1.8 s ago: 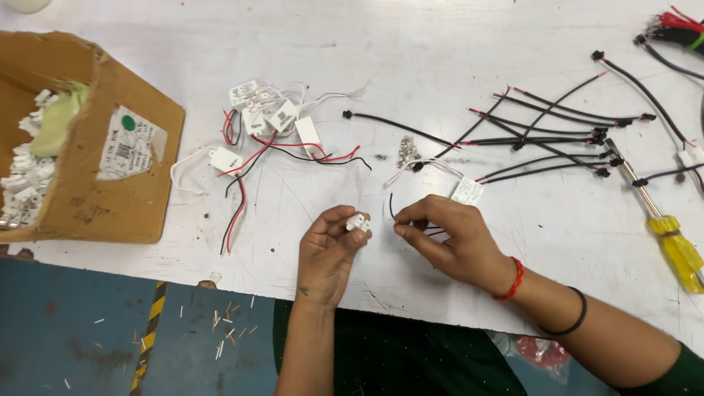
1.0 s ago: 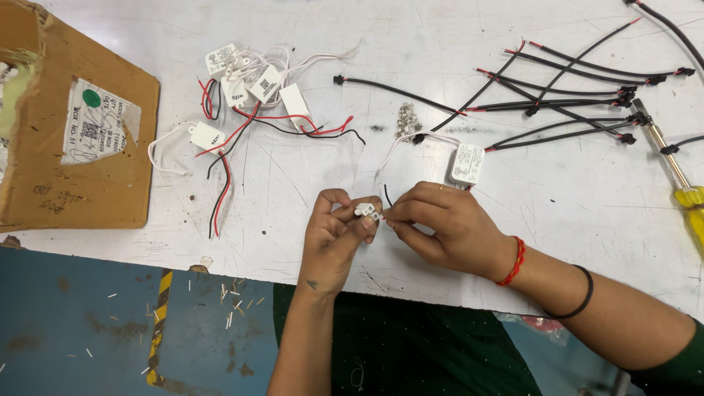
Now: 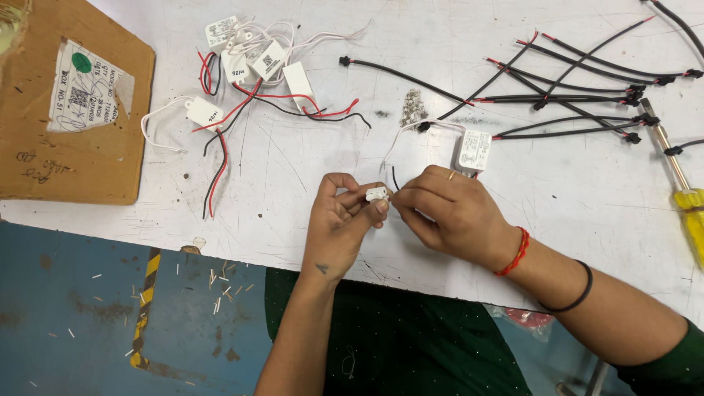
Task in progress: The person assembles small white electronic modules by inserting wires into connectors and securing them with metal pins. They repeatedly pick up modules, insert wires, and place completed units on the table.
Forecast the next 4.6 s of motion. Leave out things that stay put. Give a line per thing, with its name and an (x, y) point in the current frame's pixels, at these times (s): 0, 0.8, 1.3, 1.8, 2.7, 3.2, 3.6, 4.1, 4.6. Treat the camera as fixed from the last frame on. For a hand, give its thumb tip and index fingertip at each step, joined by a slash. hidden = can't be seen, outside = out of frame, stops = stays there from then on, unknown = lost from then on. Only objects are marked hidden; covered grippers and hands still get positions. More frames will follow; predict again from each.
white module with red, black and white wires: (474, 151) (475, 144) (477, 144) (478, 146) (466, 147) (463, 141) (460, 148) stops
left hand: (383, 202)/(358, 187) (379, 197)/(379, 190) (372, 194)/(374, 187) (372, 196)/(372, 185) (367, 193)/(359, 178) (373, 195)/(371, 185) (375, 197)/(358, 177) (376, 194)/(350, 186) (377, 193)/(351, 187)
right hand: (402, 205)/(401, 201) (402, 188)/(404, 164) (417, 172)/(406, 156) (409, 190)/(405, 172) (408, 200)/(396, 191) (402, 201)/(398, 192) (398, 204)/(394, 195) (402, 203)/(398, 196) (404, 199)/(414, 191)

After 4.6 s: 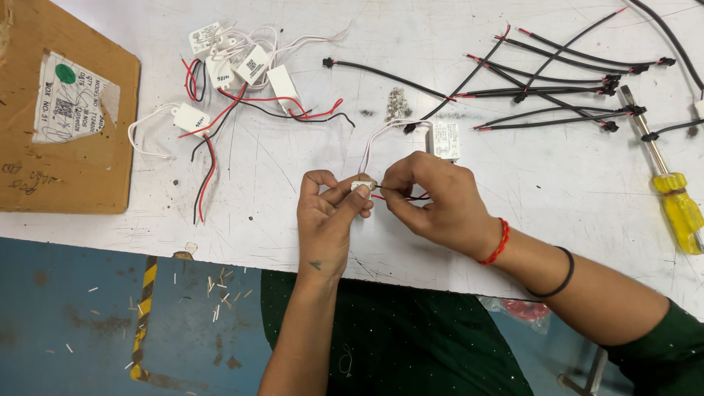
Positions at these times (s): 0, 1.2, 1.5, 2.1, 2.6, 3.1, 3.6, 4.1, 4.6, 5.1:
small white terminal connector: (361, 189) (366, 189) (365, 187) (359, 183) (351, 194) (345, 214) (350, 227) (358, 227) (352, 206) (347, 185)
white module with red, black and white wires: (443, 140) (457, 148) (456, 147) (452, 134) (445, 153) (459, 163) (431, 167) (452, 145) stops
black sleeved cable with plug: (391, 76) (391, 76) (391, 76) (391, 76) (391, 76) (391, 76) (391, 76) (450, 59) (328, 234) (332, 229)
left hand: (362, 188)/(336, 183) (357, 185)/(337, 182) (361, 186)/(336, 183) (357, 184)/(351, 173) (352, 190)/(350, 184) (349, 214)/(347, 203) (352, 229)/(349, 212) (353, 233)/(336, 202) (373, 221)/(375, 202) (365, 206)/(369, 189)
right hand: (387, 192)/(396, 184) (393, 195)/(400, 200) (389, 193)/(400, 197) (390, 199)/(400, 176) (380, 212)/(394, 207) (384, 228)/(395, 220) (447, 127)/(454, 110) (534, 75)/(527, 83) (388, 209)/(383, 204) (383, 199)/(378, 195)

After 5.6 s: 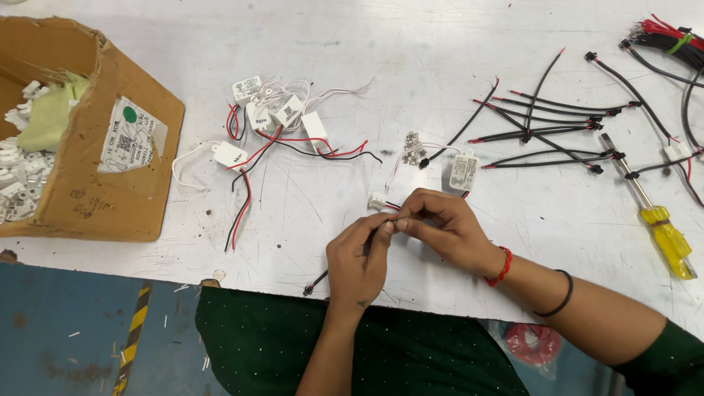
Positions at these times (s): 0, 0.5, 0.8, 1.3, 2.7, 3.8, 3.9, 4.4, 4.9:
small white terminal connector: (377, 202) (390, 203) (401, 201) (407, 201) (409, 210) (410, 211) (407, 211) (411, 216) (412, 215)
white module with red, black and white wires: (463, 172) (466, 150) (464, 140) (467, 141) (457, 142) stops
black sleeved cable with plug: (345, 257) (337, 255) (332, 253) (327, 221) (334, 231) (331, 236) (330, 236) (337, 238) (338, 235)
left hand: (390, 223)/(393, 215) (351, 216)/(357, 206) (366, 224)/(368, 216) (372, 214)/(380, 199) (389, 223)/(385, 217) (390, 224)/(388, 219) (391, 224)/(390, 219) stops
right hand: (404, 226)/(399, 226) (393, 216)/(396, 183) (400, 209)/(402, 192) (412, 204)/(403, 191) (414, 210)/(404, 203) (414, 211)/(404, 204) (413, 212)/(402, 204) (422, 206)/(404, 204) (419, 219)/(404, 210)

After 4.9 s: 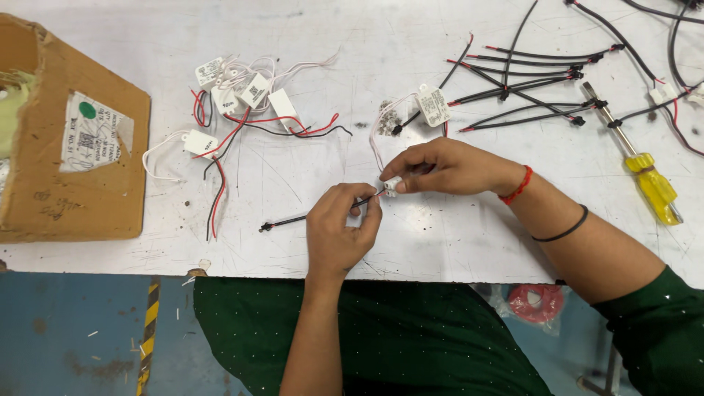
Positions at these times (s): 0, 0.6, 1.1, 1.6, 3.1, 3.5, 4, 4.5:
small white terminal connector: (392, 186) (389, 188) (389, 191) (390, 190) (391, 173) (393, 169) (393, 174) (388, 180)
black sleeved cable with plug: (319, 213) (317, 214) (320, 212) (317, 211) (317, 178) (314, 189) (318, 179) (309, 189)
left hand: (375, 198)/(371, 194) (373, 199)/(370, 193) (376, 201)/(374, 194) (370, 194)/(365, 188) (376, 177)/(379, 185) (380, 179)/(381, 185) (378, 176)/(380, 182) (361, 177)/(368, 183)
right hand: (400, 189)/(385, 181) (393, 194)/(380, 185) (390, 199)/(389, 181) (395, 202)/(382, 185) (397, 179)/(379, 166) (395, 177)/(377, 166) (399, 179)/(380, 168) (396, 183)/(380, 175)

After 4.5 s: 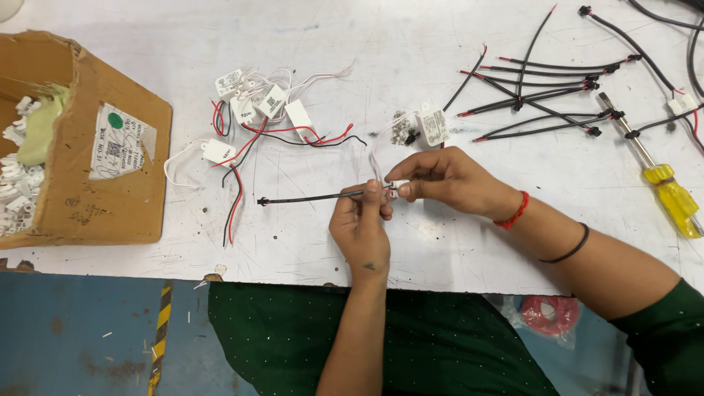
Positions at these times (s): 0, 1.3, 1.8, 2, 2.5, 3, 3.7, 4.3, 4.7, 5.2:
black sleeved cable with plug: (321, 197) outside hidden hidden hidden hidden hidden hidden hidden hidden
white module with red, black and white wires: (299, 119) (299, 119) (299, 119) (299, 119) (299, 119) (299, 119) (299, 119) (299, 119) (304, 116) (317, 51)
right hand: (406, 191)/(390, 183) outside outside (583, 122)/(577, 100) (448, 176)/(447, 167) (428, 180)/(425, 170) (445, 174)/(445, 167) (430, 169)/(429, 162) (427, 176)/(427, 167) (425, 179)/(423, 170)

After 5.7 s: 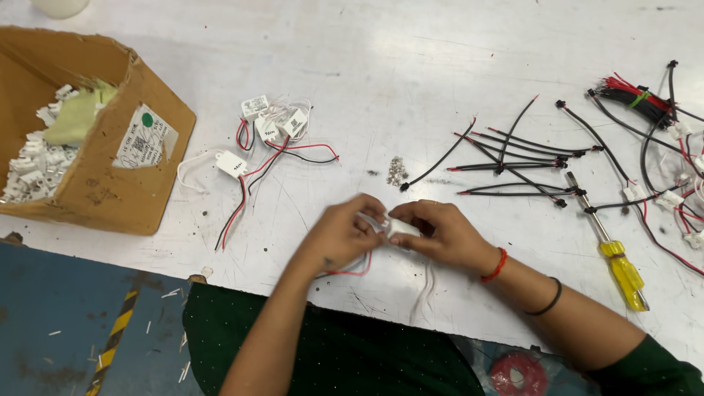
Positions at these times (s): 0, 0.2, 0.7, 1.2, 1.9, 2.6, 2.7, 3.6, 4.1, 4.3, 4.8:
white module with red, black and white wires: (400, 231) (410, 218) (396, 236) (398, 257) (406, 293) (402, 300) stops
left hand: (382, 239)/(381, 214) (318, 198)/(329, 194) (378, 207)/(379, 211) (333, 195)/(337, 193) (394, 208)/(397, 205) (402, 208)/(403, 204) stops
right hand: (401, 241)/(397, 217) (409, 220)/(402, 199) (402, 247)/(397, 218) (403, 275)/(401, 251) (418, 209)/(412, 199) (420, 208)/(414, 210) (422, 208)/(416, 213) (415, 205)/(412, 198) stops

